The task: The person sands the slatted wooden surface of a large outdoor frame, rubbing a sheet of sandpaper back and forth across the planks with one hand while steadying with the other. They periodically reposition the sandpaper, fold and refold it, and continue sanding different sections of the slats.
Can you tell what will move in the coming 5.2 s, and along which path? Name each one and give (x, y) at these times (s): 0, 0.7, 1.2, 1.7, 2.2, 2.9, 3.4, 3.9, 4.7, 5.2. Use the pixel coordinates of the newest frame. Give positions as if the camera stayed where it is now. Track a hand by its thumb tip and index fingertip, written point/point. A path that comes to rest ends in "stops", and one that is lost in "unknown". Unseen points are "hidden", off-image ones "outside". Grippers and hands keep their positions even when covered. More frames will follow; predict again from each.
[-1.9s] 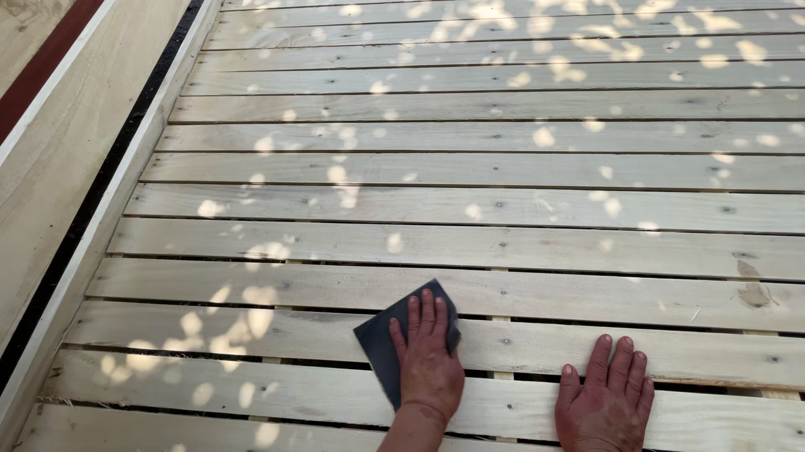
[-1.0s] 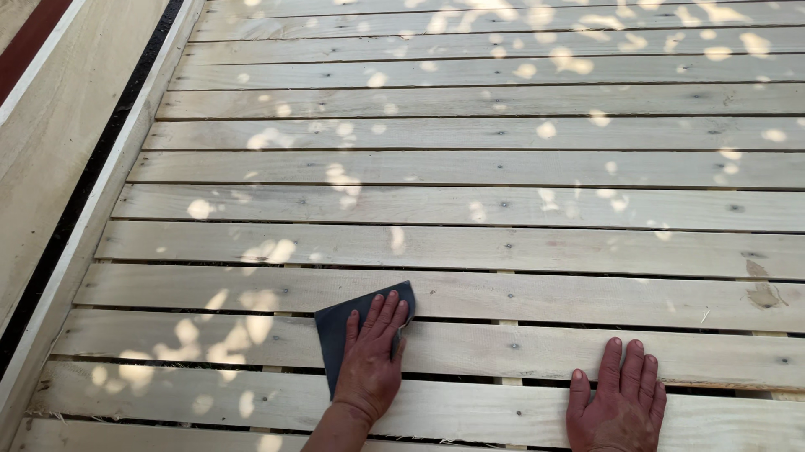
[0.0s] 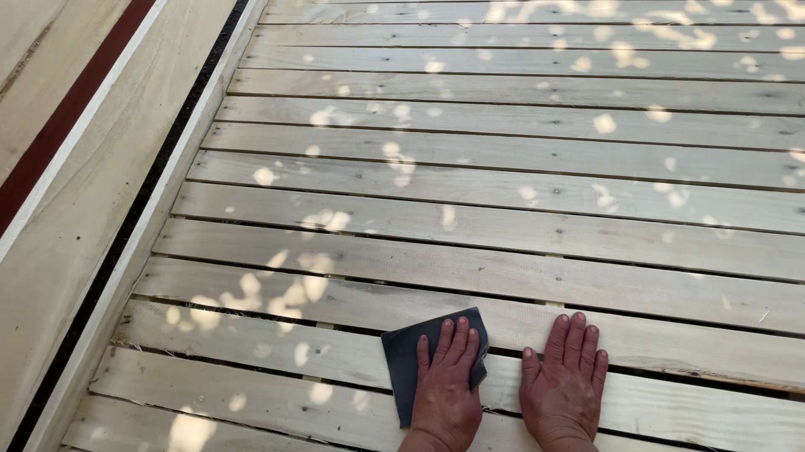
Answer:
dark gray sandpaper sheet: (434, 362) (367, 351) (375, 353) (389, 366) (396, 365) (356, 315) (488, 300) (472, 300) (504, 305) (632, 368)
left hand: (469, 372)/(470, 329) (398, 361)/(407, 325) (405, 365)/(415, 330) (420, 384)/(429, 342) (426, 380)/(434, 337) (393, 318)/(394, 282) (518, 320)/(532, 289) (512, 319)/(510, 277) (547, 297)/(525, 260) (665, 396)/(677, 342)
right hand: (535, 348)/(575, 318) (522, 350)/(554, 311) (528, 351)/(559, 315) (530, 351)/(563, 314) (532, 350)/(567, 314) (529, 353)/(562, 318) (519, 359)/(552, 322) (510, 364)/(535, 321) outside (794, 410)/outside

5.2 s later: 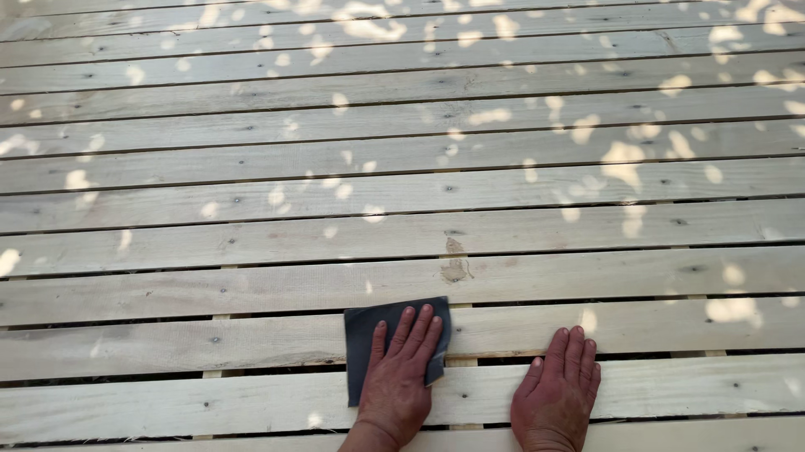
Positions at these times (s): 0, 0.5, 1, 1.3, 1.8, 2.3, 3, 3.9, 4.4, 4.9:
dark gray sandpaper sheet: (396, 349) (441, 372) (302, 378) (475, 400) (397, 395) (426, 416) (479, 405) (576, 347) (639, 346) (556, 335)
left hand: (425, 369)/(435, 317) (462, 400)/(479, 345) (341, 396)/(344, 347) (497, 438)/(512, 391) (443, 420)/(444, 375) (464, 442)/(486, 411) (504, 447)/(527, 397) (610, 379)/(620, 327) (668, 375)/(689, 327) (585, 364)/(598, 324)
right hand: (537, 358)/(566, 328) (542, 357)/(557, 325) (586, 380)/(639, 363) (591, 393)/(639, 378) (636, 441)/(690, 431) (623, 447)/(678, 437) (609, 440)/(661, 430) (695, 418)/(744, 401) (693, 425)/(747, 408) (706, 434)/(757, 416)

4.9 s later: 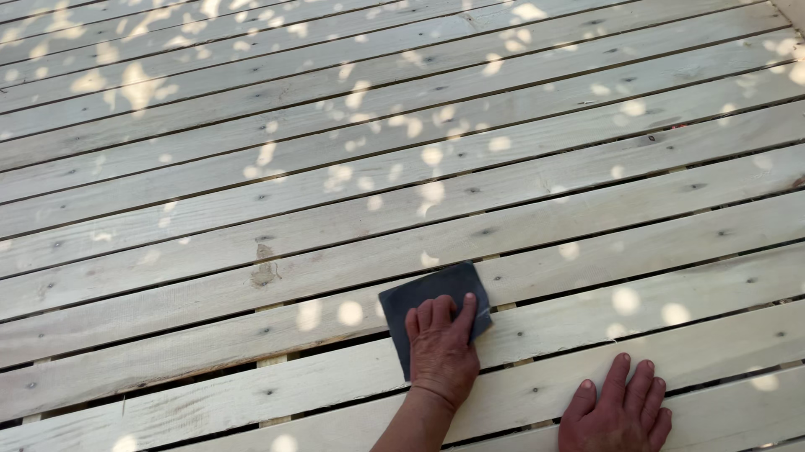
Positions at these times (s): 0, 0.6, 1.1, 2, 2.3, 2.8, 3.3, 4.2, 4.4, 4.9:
dark gray sandpaper sheet: (434, 316) (438, 319) (339, 330) (459, 301) (610, 268) (438, 307) (589, 330) (464, 364) (535, 341) (519, 334)
left hand: (463, 339)/(470, 299) (455, 350)/(463, 340) (343, 364)/(366, 347) (469, 325)/(489, 320) (630, 298)/(648, 293) (654, 348)/(702, 328) (634, 360)/(644, 348) (490, 391)/(508, 384) (555, 374)/(568, 370) (541, 363)/(559, 356)
right hand: (586, 384)/(627, 358) (581, 398)/(622, 373) (569, 399)/(612, 375) (649, 356)/(693, 334) (639, 365)/(683, 342) (633, 361)/(678, 339) (634, 363)/(681, 337) (636, 361)/(681, 337) (634, 359)/(679, 336) (625, 361)/(666, 335)

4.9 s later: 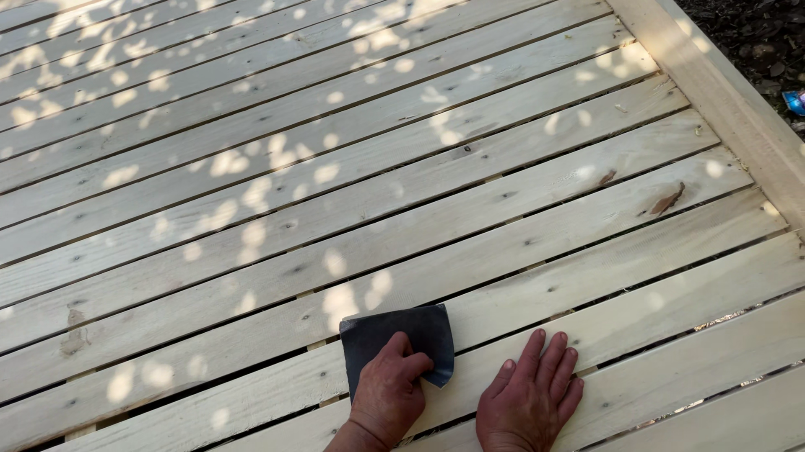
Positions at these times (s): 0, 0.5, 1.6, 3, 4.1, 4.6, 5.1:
dark gray sandpaper sheet: (398, 350) (501, 313) (572, 291) (541, 298) (507, 316) (503, 312) (529, 295)
left hand: (419, 377)/(436, 369) (527, 340)/(541, 331) (593, 315)/(605, 306) (571, 322)/(578, 315) (535, 342)/(547, 338) (533, 338)/(546, 333) (555, 317)/(565, 313)
right hand: (507, 363)/(543, 332) (621, 342)/(648, 307) (590, 355)/(632, 318) (577, 353)/(625, 323) (599, 364)/(624, 327) (601, 363)/(627, 322) (600, 339)/(626, 311)

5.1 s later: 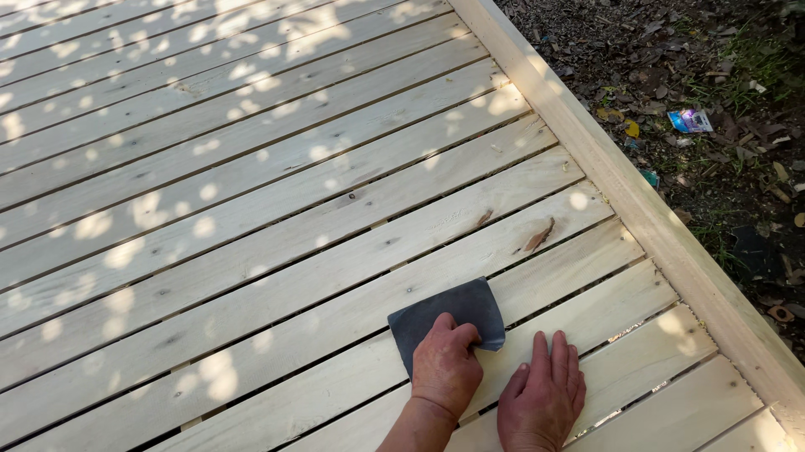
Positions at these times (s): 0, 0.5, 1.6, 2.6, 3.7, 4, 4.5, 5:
dark gray sandpaper sheet: (447, 326) (429, 331) (442, 329) (556, 288) (436, 338) (400, 361) (392, 369) (349, 385)
left hand: (472, 347)/(480, 342) (452, 354)/(458, 349) (465, 353)/(477, 349) (570, 320)/(580, 315) (451, 365)/(466, 358) (409, 391)/(423, 380) (395, 403)/(404, 399) (363, 420)/(376, 411)
right hand: (519, 362)/(541, 332) (510, 328)/(513, 324) (574, 338)/(607, 318) (562, 359)/(596, 337) (581, 342)/(608, 316) (461, 391)/(490, 357) (420, 410)/(452, 370) (442, 399)/(466, 359)

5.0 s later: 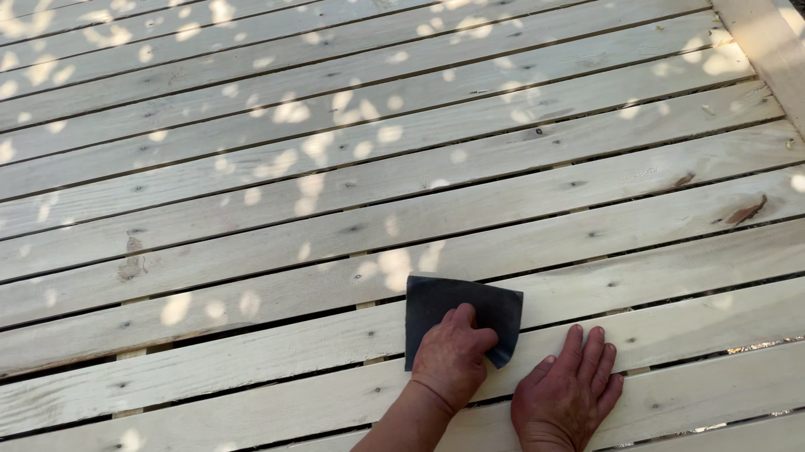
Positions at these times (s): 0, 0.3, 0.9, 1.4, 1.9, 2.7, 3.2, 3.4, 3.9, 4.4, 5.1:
dark gray sandpaper sheet: (462, 321) (359, 351) (360, 348) (473, 323) (484, 324) (403, 342) (428, 332) (379, 338) (391, 338) (407, 338) (410, 328)
left hand: (470, 355)/(485, 351) (382, 377)/(398, 369) (368, 377)/(389, 367) (468, 355)/(486, 353) (492, 357)/(505, 353) (412, 369)/(429, 366) (443, 360)/(462, 347) (404, 363)/(414, 352) (428, 360)/(430, 348) (463, 361)/(470, 353) (451, 358)/(461, 350)

